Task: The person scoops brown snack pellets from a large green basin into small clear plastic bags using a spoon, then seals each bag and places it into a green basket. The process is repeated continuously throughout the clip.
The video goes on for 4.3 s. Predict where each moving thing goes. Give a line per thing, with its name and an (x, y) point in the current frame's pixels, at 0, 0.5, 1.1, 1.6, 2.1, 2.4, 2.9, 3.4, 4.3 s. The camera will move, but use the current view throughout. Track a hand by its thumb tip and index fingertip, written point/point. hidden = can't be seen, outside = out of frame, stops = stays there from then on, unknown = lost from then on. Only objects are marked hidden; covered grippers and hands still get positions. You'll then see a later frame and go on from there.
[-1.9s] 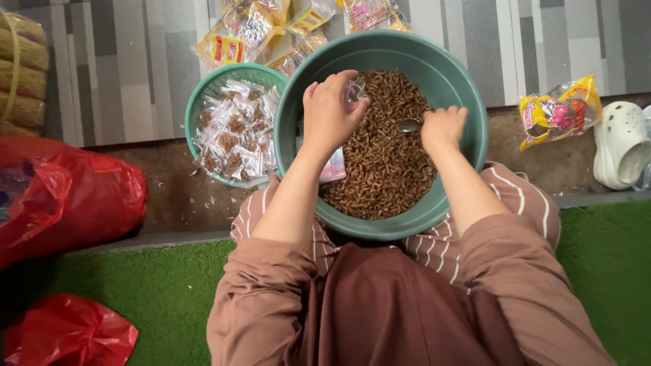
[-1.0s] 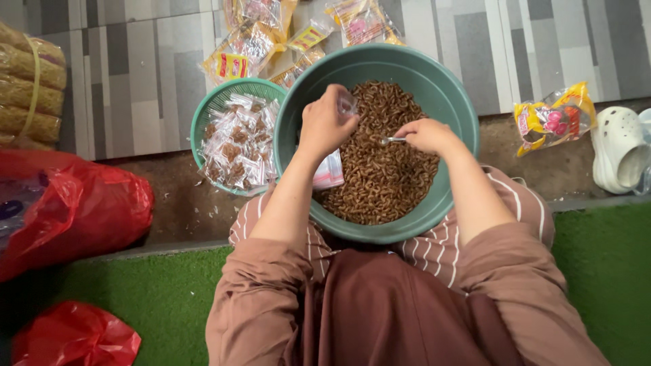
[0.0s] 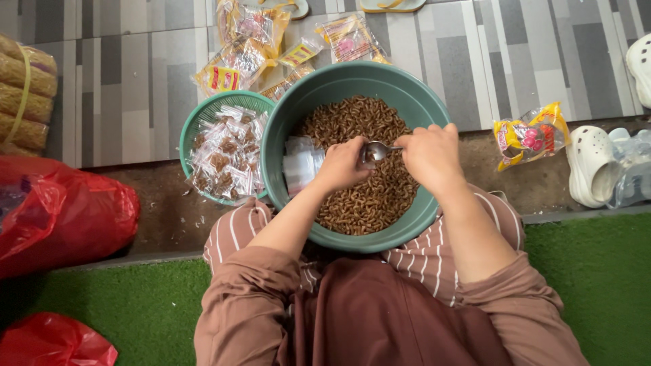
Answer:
metal spoon: (382, 150) (402, 120) hidden hidden hidden hidden hidden hidden hidden
small clear zip bag: (363, 156) (349, 137) (333, 125) (364, 125) (379, 123) (384, 123) (375, 125) (376, 127) (370, 131)
left hand: (370, 173)/(367, 146) (355, 131)/(354, 105) (305, 101)/(347, 58) (380, 147)/(358, 82) (372, 124)/(388, 122) (380, 143)/(387, 129) (366, 122)/(375, 117) (369, 122)/(368, 120) (365, 119)/(365, 122)
right hand: (405, 150)/(398, 147) (434, 129)/(420, 122) (406, 166)/(409, 170) (387, 121)/(390, 98) (398, 115)/(396, 114) (402, 111)/(401, 110) (392, 121)/(390, 118) (391, 124)/(393, 111) (388, 130)/(393, 111)

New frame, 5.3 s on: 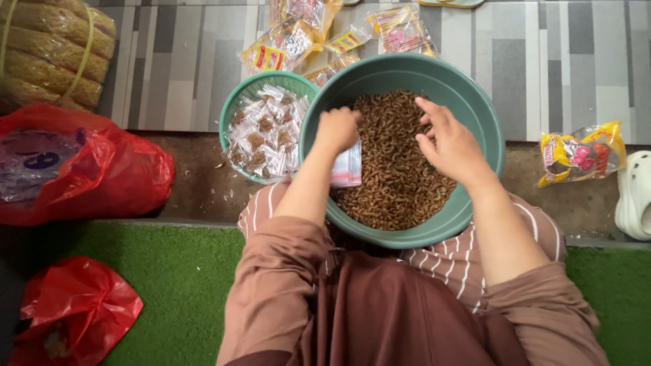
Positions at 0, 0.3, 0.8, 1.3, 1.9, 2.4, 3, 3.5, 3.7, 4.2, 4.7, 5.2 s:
metal spoon: hidden hidden hidden hidden hidden hidden hidden hidden hidden (428, 171) (425, 149) (443, 125)
small clear zip bag: hidden hidden (366, 152) (404, 129) (422, 127) (425, 118) (439, 118) (407, 111) (402, 101) (392, 92) (393, 99) (393, 120)
left hand: (350, 128)/(355, 124) (350, 153)/(349, 154) (362, 146)/(358, 141) (394, 114)/(393, 100) (415, 129)/(413, 129) (415, 120)/(413, 121) (429, 146)/(439, 117) (416, 126)/(404, 104) (415, 116)/(407, 81) (410, 104)/(397, 77) (409, 110)/(400, 91) (401, 135)/(390, 115)
right hand: (419, 138)/(419, 100) (425, 137)/(425, 97) (424, 140)/(424, 107) (417, 142)/(419, 143) (421, 132)/(423, 135) (445, 115)/(444, 117) (441, 132)/(434, 109) (429, 148)/(436, 136) (441, 165)/(442, 164) (445, 174)/(433, 171) (438, 154)/(428, 152) (473, 135)/(468, 128)

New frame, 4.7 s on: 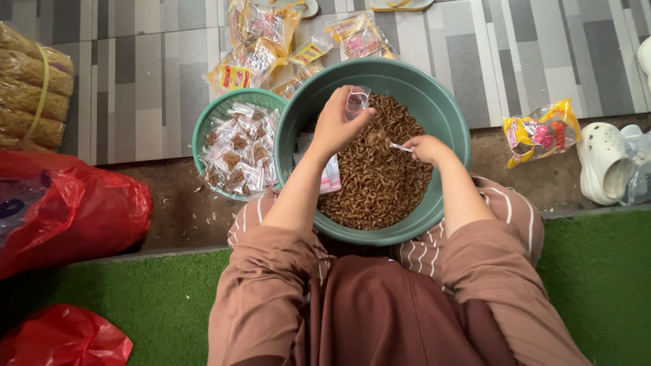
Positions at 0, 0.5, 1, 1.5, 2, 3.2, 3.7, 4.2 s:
metal spoon: (398, 146) (409, 121) (399, 142) (400, 121) (391, 157) (392, 167) stops
small clear zip bag: (356, 103) (360, 122) (378, 143) (375, 137) (343, 121) (380, 117) (378, 103) (377, 105)
left hand: (373, 111)/(362, 94) (369, 135)/(357, 117) (382, 156)/(378, 130) (381, 152)/(372, 135) (331, 113)/(353, 79) (378, 133)/(383, 126) (368, 118)/(375, 111) (369, 121)/(371, 119)
right hand: (410, 150)/(401, 149) (437, 128)/(432, 122) (420, 142)/(416, 140) (433, 126)/(427, 123) (407, 146)/(409, 150) (389, 112)/(386, 113) (386, 121)/(384, 114) (383, 122)/(383, 122)

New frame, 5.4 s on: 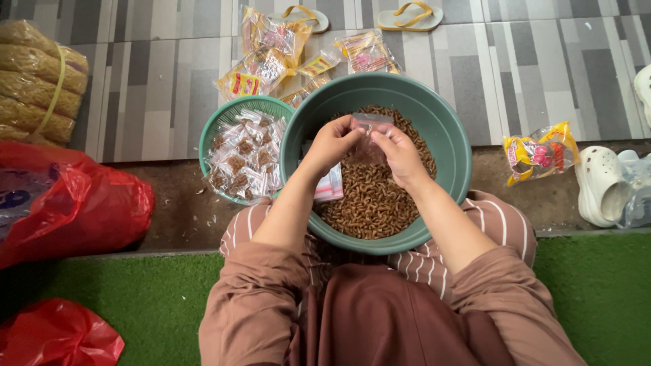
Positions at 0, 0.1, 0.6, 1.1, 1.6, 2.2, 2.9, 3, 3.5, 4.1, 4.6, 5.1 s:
small clear zip bag: hidden hidden hidden hidden hidden hidden hidden hidden hidden (362, 141) (383, 114) (380, 127)
left hand: (363, 131)/(365, 132) (366, 131)/(367, 134) (369, 132)/(372, 139) (363, 125)/(362, 126) (372, 136)/(369, 137) (357, 116)/(357, 118) (329, 147)/(326, 133) (340, 158)/(343, 147) (323, 163)/(322, 165) (356, 134)/(351, 124) (374, 125)/(374, 132) (375, 132)/(369, 134)
right hand: (376, 135)/(371, 135) (375, 139)/(370, 131) (388, 126)/(380, 127) (380, 129)/(383, 116) (378, 139)/(375, 117) (391, 134)/(398, 105) (381, 144)/(385, 117) (380, 146)/(382, 120) (384, 144)/(383, 125) (375, 141)/(375, 140) (375, 135)/(381, 134) (392, 121)/(395, 119)

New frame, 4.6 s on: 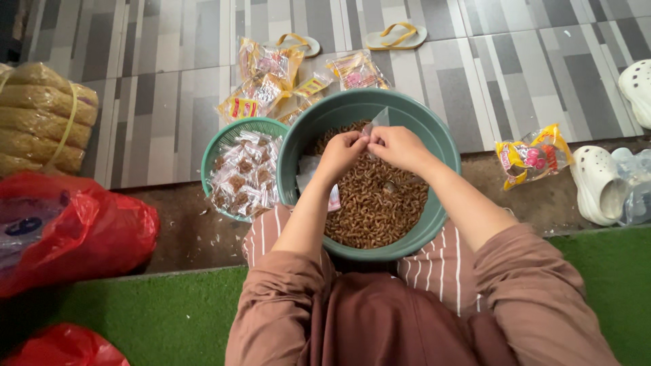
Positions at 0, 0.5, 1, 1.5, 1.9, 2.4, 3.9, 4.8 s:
metal spoon: (391, 189) (391, 189) (391, 189) (391, 189) (391, 157) (383, 175) (378, 137) (390, 173)
small clear zip bag: (376, 126) (374, 139) (376, 137) (353, 130) (345, 122) (349, 127) (369, 157) (337, 140)
left hand: (369, 138)/(369, 144) (370, 143)/(365, 146) (384, 163)/(378, 138) (366, 136)/(349, 124) (358, 127)/(345, 113) (363, 132)/(351, 114) (380, 169)/(369, 143) (319, 120)/(345, 83)
right hand: (370, 147)/(376, 146) (386, 132)/(388, 131) (382, 147)/(376, 133) (394, 175)/(397, 163) (414, 161)/(412, 163) (402, 186)/(385, 181) (419, 147)/(405, 144) (419, 175)/(404, 172)

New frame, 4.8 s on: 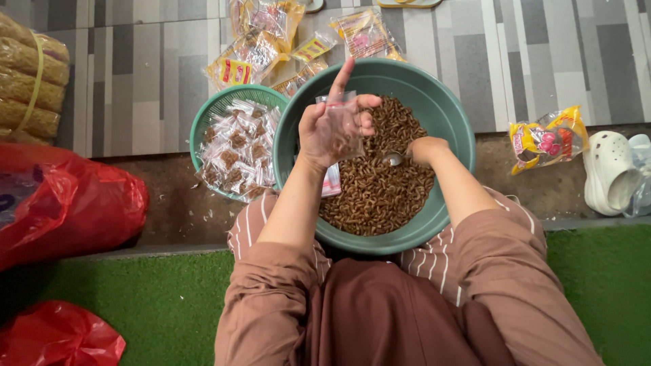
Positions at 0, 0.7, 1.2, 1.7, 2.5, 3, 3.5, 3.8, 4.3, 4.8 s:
metal spoon: (396, 160) (427, 160) hidden hidden hidden hidden hidden hidden hidden hidden
small clear zip bag: (340, 126) (341, 129) (370, 116) (385, 122) (387, 126) (370, 114) hidden hidden hidden hidden
left hand: (321, 103)/(351, 57) (321, 102)/(360, 60) (390, 132)/(365, 75) (380, 113)/(382, 114) (384, 119)/(384, 120) (356, 99)/(358, 101) (241, 78)/(235, 73) (317, 136)/(313, 127) (324, 163)/(322, 161) (341, 150)/(342, 146)
right hand: (423, 158)/(408, 154) (433, 154)/(442, 152) (398, 108)/(401, 82) (403, 113)/(402, 109) (392, 121)/(388, 101) (392, 122)/(396, 82) (393, 130)/(387, 107) (397, 162)/(386, 145) (396, 156)/(385, 137) (387, 152)/(383, 131)

